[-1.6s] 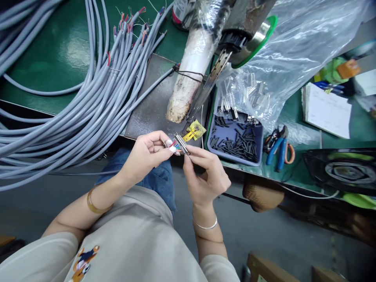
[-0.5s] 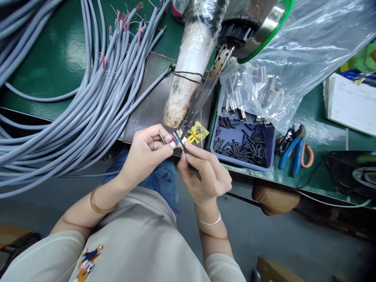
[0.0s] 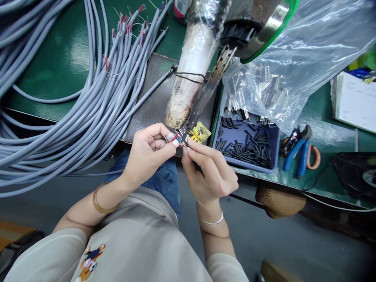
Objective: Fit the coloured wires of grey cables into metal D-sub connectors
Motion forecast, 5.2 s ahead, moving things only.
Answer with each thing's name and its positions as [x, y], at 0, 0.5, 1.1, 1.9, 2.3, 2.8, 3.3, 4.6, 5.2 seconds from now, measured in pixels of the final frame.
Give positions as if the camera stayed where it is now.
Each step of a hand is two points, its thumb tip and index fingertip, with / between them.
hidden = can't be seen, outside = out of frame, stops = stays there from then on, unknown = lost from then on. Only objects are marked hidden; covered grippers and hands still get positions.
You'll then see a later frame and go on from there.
grey cable with metal D-sub connector: [177, 139] [175, 149] [176, 152] [176, 139] [178, 138] [177, 140] [176, 138] [172, 164] [171, 161]
left hand: [181, 146]/[172, 145] [183, 159]/[172, 154] [180, 160]/[170, 156] [181, 144]/[171, 145] [184, 144]/[173, 144] [180, 144]/[172, 145] [180, 142]/[171, 144] [171, 176]/[169, 177] [165, 173]/[163, 166]
right hand: [183, 150]/[182, 153] [185, 157]/[185, 163] [186, 164]/[185, 167] [187, 153]/[187, 160] [186, 150]/[186, 156] [185, 151]/[185, 157] [182, 151]/[182, 156] unknown

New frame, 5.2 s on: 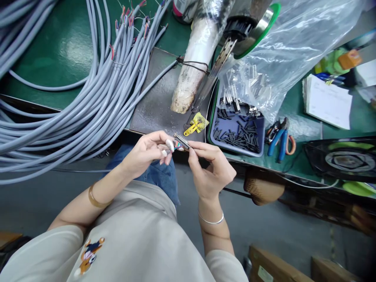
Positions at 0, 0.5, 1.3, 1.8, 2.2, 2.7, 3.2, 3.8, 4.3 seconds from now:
grey cable with metal D-sub connector: [177, 145] [177, 146] [181, 132] [182, 125] [182, 127] [181, 127] [180, 126] [181, 132] [179, 164]
left hand: [173, 155]/[170, 149] [170, 155]/[166, 151] [181, 137]/[174, 136] [183, 130]/[177, 130] [182, 132]/[176, 132] [178, 136]/[179, 138] [178, 133]/[178, 134] [180, 139]/[178, 137] [179, 166]/[173, 165]
right hand: [189, 151]/[189, 154] [187, 154]/[188, 159] [189, 141]/[191, 147] [191, 134]/[192, 140] [189, 137]/[191, 143] [190, 134]/[193, 140] [189, 133]/[192, 139] [190, 139]/[192, 144] [255, 152]/[250, 155]

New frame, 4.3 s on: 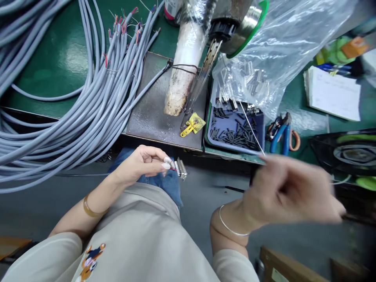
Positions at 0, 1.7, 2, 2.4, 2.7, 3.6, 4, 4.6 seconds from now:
grey cable with metal D-sub connector: [175, 167] [177, 155] [179, 151] [178, 147] [175, 140] [175, 132] stops
strand of solder wire: [253, 131] [204, 125] [213, 132] hidden hidden hidden hidden hidden
left hand: [174, 169]/[169, 168] [175, 155]/[177, 153] [176, 152]/[169, 152] [179, 155]/[174, 154] [175, 144]/[173, 146] [172, 131]/[175, 139] stops
right hand: [251, 152]/[247, 154] [182, 156]/[184, 155] [199, 160]/[200, 155] [188, 149]/[188, 151] [186, 147]/[184, 148] [186, 136]/[185, 138] [186, 134]/[185, 138] [183, 135]/[183, 139]

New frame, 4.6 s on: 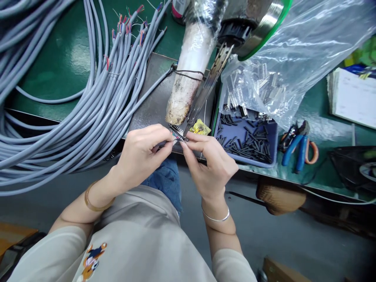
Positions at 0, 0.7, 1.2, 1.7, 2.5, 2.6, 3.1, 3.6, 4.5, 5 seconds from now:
grey cable with metal D-sub connector: [175, 136] [178, 154] [166, 166] [151, 182] [151, 182] [151, 182] [151, 182] hidden hidden hidden
grey cable with loose coloured wires: hidden hidden hidden [88, 111] [171, 224] [161, 178] [173, 161] [178, 160] [169, 158] [170, 160]
strand of solder wire: hidden [210, 136] [230, 157] [270, 198] [272, 156] [263, 154] [209, 143] hidden hidden hidden
left hand: [170, 140]/[173, 148] [172, 161]/[173, 169] unknown
right hand: [184, 144]/[183, 149] [197, 163]/[197, 167] unknown

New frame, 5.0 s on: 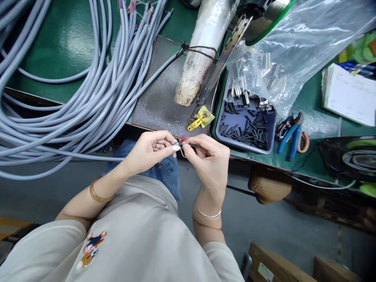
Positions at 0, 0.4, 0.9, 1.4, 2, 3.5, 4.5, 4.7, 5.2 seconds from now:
grey cable with loose coloured wires: [176, 144] [175, 143] [177, 146] [177, 148] [177, 149] [180, 156] [181, 148] [181, 148] [178, 153]
left hand: [184, 151]/[175, 149] [187, 147]/[173, 150] [186, 153]/[178, 152] [187, 152]/[176, 155] [185, 156]/[180, 152] [183, 159]/[181, 163] [190, 151]/[182, 156] [190, 151]/[182, 158] [186, 155]/[176, 164]
right hand: [185, 144]/[182, 148] [184, 145]/[181, 148] [184, 145]/[185, 148] [182, 149]/[186, 153] [185, 147]/[182, 148] [188, 153]/[186, 155] [191, 148]/[187, 152] [190, 149]/[187, 151] [212, 142]/[203, 149]

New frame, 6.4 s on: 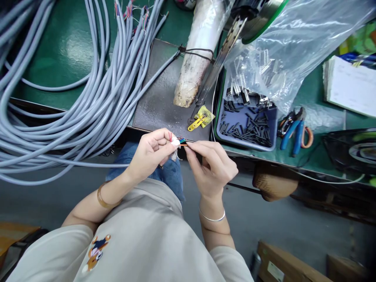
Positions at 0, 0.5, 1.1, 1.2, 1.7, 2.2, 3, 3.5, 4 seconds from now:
grey cable with loose coloured wires: [176, 142] [176, 142] [140, 160] [139, 160] [172, 140] [173, 142] [177, 147] [177, 148] [213, 269]
strand of solder wire: hidden hidden [211, 125] [214, 131] hidden hidden hidden hidden [251, 123]
left hand: [187, 143]/[174, 147] [187, 141]/[175, 146] [143, 160]/[138, 163] [143, 161]/[136, 164] [181, 142]/[167, 145] [183, 143]/[169, 145] [193, 152]/[172, 153] [192, 154]/[174, 155] outside
right hand: [186, 149]/[184, 146] [199, 149]/[191, 143] [198, 158]/[195, 152] [197, 165]/[196, 157] [190, 146]/[183, 143] [188, 146]/[181, 140] [184, 146]/[182, 151] [183, 146]/[181, 149] [250, 165]/[250, 148]

